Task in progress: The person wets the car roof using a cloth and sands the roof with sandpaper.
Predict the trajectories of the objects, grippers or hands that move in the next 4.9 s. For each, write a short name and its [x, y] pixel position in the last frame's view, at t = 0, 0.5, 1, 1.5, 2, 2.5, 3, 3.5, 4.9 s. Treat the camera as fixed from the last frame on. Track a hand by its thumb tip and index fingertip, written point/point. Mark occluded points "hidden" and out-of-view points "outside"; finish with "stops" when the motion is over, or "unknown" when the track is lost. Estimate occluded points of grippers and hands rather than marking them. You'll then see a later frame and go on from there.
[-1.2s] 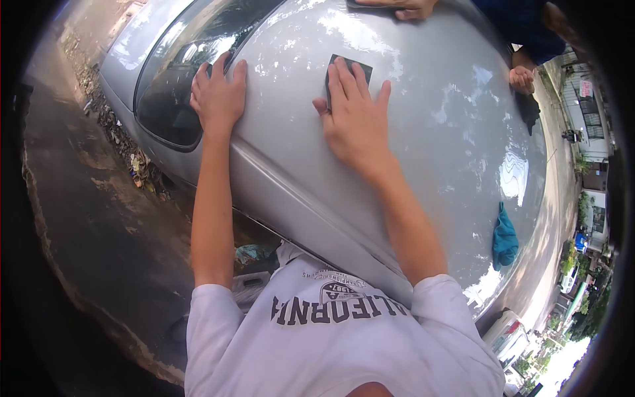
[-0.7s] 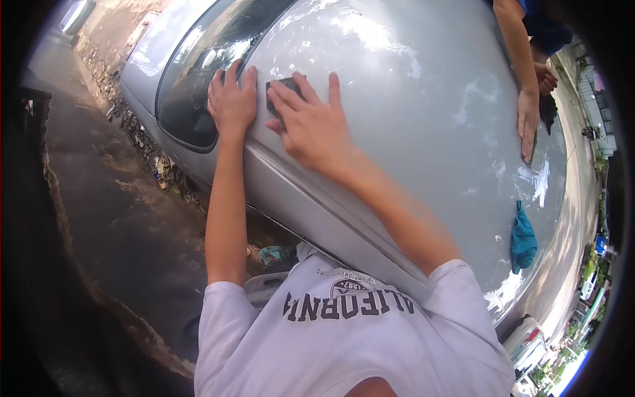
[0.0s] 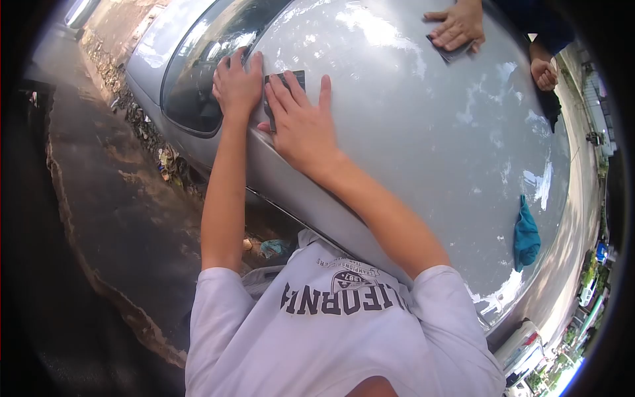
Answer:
dark square of sandpaper: [285, 95] [372, 46] [323, 64] [283, 75] [320, 28] outside [338, 53] [338, 126] [392, 45]
right hand: [272, 105]/[286, 73] [338, 71]/[357, 41] [298, 85]/[312, 53] [281, 90]/[277, 61] [309, 45]/[309, 22] [305, 18]/[310, 1] [318, 78]/[328, 47] [321, 133]/[344, 96] [351, 65]/[363, 39]

